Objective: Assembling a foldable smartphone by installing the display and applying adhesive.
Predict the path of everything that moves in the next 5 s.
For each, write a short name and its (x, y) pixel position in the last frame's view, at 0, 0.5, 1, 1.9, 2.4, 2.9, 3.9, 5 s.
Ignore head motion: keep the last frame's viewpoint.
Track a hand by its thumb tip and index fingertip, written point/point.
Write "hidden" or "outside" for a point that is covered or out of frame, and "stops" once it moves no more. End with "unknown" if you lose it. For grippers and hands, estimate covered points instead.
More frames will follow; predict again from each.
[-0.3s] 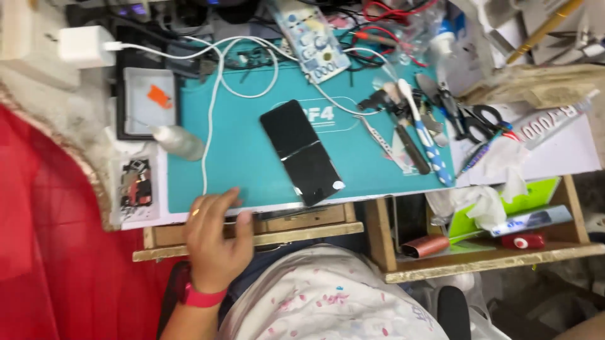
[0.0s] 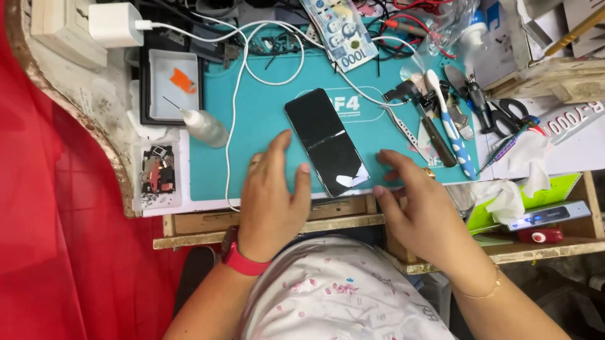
black foldable smartphone: (326, 142) (317, 141) (312, 137) (310, 138) (310, 137) (308, 135) (310, 136) (311, 130)
dark-handled blade pry tool: (430, 127) (430, 127) (438, 130) (388, 157) (385, 159) (381, 159) (404, 145) (384, 194)
left hand: (303, 167)/(291, 133) (306, 140)/(302, 111) (313, 188)/(323, 163) (320, 164)/(335, 150) (318, 158)/(334, 148) (316, 157)/(332, 147) (307, 162)/(325, 147) (305, 155)/(311, 153)
right hand: (385, 189)/(386, 155) (350, 210)/(334, 177) (440, 140)/(439, 117) (398, 158)/(390, 147) (394, 157)/(383, 146) (394, 154)/(380, 146) (415, 142)/(405, 136) (393, 204)/(387, 184)

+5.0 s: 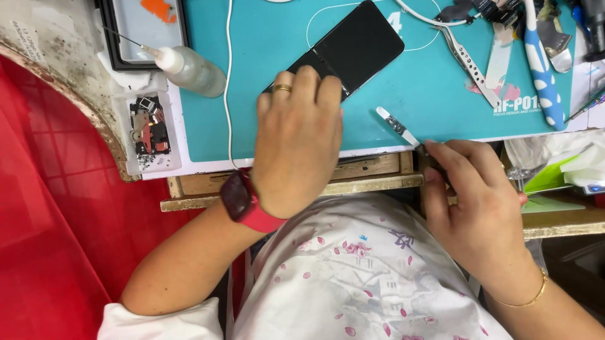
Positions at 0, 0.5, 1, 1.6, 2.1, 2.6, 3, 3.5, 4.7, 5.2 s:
black foldable smartphone: (331, 69) (331, 71) (328, 73) (344, 69) (344, 71) (324, 71) (312, 68) (292, 70) (299, 67) (364, 75)
dark-handled blade pry tool: (423, 152) (392, 157) (369, 154) (365, 150) (363, 148) (359, 149) (382, 147) (374, 144) (373, 143) (402, 142)
left hand: (321, 106)/(329, 104) (323, 104)/(326, 111) (320, 93)/(320, 103) (321, 84)/(326, 95) (320, 84)/(326, 96) (325, 107)/(315, 113) (300, 116)/(292, 122) (281, 118)/(276, 117) (286, 116)/(279, 119) (337, 109)/(333, 111)
right hand: (437, 169)/(430, 143) (402, 169)/(395, 141) (383, 167)/(365, 140) (382, 162)/(364, 138) (384, 159)/(361, 137) (381, 172)/(357, 145) (403, 158)/(377, 140) (393, 154)/(377, 136) (392, 158)/(375, 137) (431, 159)/(403, 134)

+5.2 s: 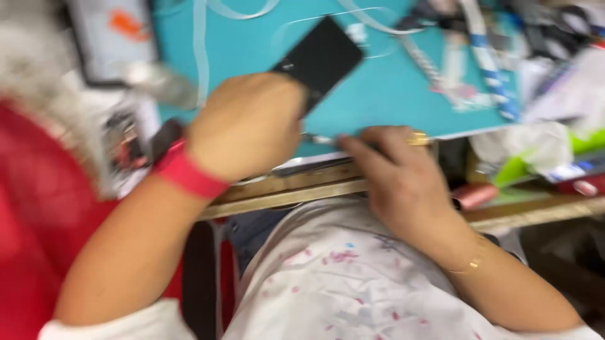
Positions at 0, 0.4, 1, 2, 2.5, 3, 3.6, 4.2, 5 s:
black foldable smartphone: (301, 83) (266, 88) (268, 88) (267, 89) (270, 91) (266, 91) (279, 97) (269, 98) (249, 98)
dark-handled blade pry tool: (345, 144) (312, 150) (312, 144) (314, 139) (312, 135) (312, 131) (314, 132) (375, 131) (404, 74)
left hand: (280, 119)/(277, 121) (248, 122)/(242, 131) (248, 125)/(248, 130) (246, 127)/(247, 133) (251, 126)/(252, 134) (247, 122)/(246, 129) (255, 108)/(258, 112) unknown
right hand: (375, 155)/(344, 135) (343, 155)/(308, 141) (339, 148)/(307, 137) (348, 140)/(309, 129) (350, 131)/(304, 126) (353, 129)/(302, 124) (350, 130)/(307, 124) (379, 148)/(375, 130) (403, 87)/(383, 72)

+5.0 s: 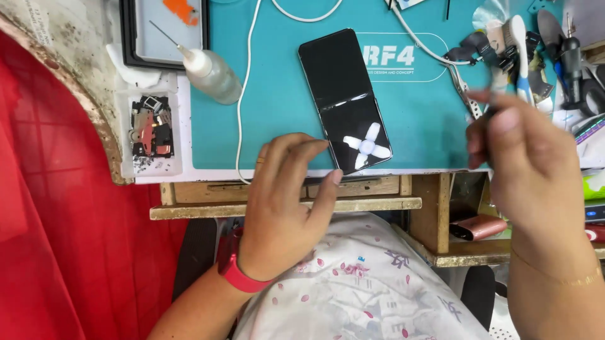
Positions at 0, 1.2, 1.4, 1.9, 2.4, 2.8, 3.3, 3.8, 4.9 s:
black foldable smartphone: (345, 102) (341, 94) (341, 94) (339, 96) (341, 102) (339, 101) (338, 99) (339, 103) (328, 111)
dark-handled blade pry tool: (493, 111) (418, 184) (416, 183) (411, 177) (412, 186) (411, 178) (413, 181) (488, 191) (420, 139)
left hand: (333, 172)/(325, 148) (364, 154)/(372, 150) (366, 154)/(372, 149) (366, 151)/(369, 149) (365, 153)/(370, 151) (366, 152)/(368, 150) (364, 161)/(370, 150) (331, 169)/(378, 114) (372, 139)/(381, 106)
right hand: (494, 124)/(464, 105) (400, 156)/(401, 163) (400, 156)/(401, 165) (399, 155)/(401, 164) (400, 164)/(400, 173) (398, 158)/(396, 165) (400, 161)/(399, 166) (491, 159)/(492, 152) (410, 118)/(409, 128)

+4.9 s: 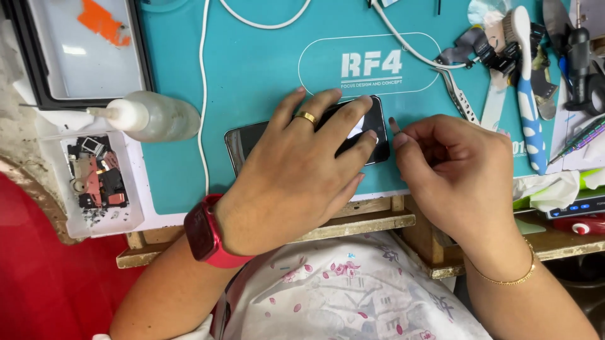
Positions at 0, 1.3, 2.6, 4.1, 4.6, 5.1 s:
dark-handled blade pry tool: (416, 165) hidden (412, 166) (405, 164) (399, 152) (393, 142)
left hand: (362, 172)/(371, 135) (374, 164)/(383, 141) (353, 163)/(356, 124) (344, 150)/(359, 121) (352, 162)/(356, 118) (348, 161)/(352, 117)
right hand: (404, 140)/(403, 152) (404, 143)/(405, 148) (399, 145)/(400, 159) (394, 142)/(391, 153) (387, 126)/(385, 137) (384, 116)/(382, 127)

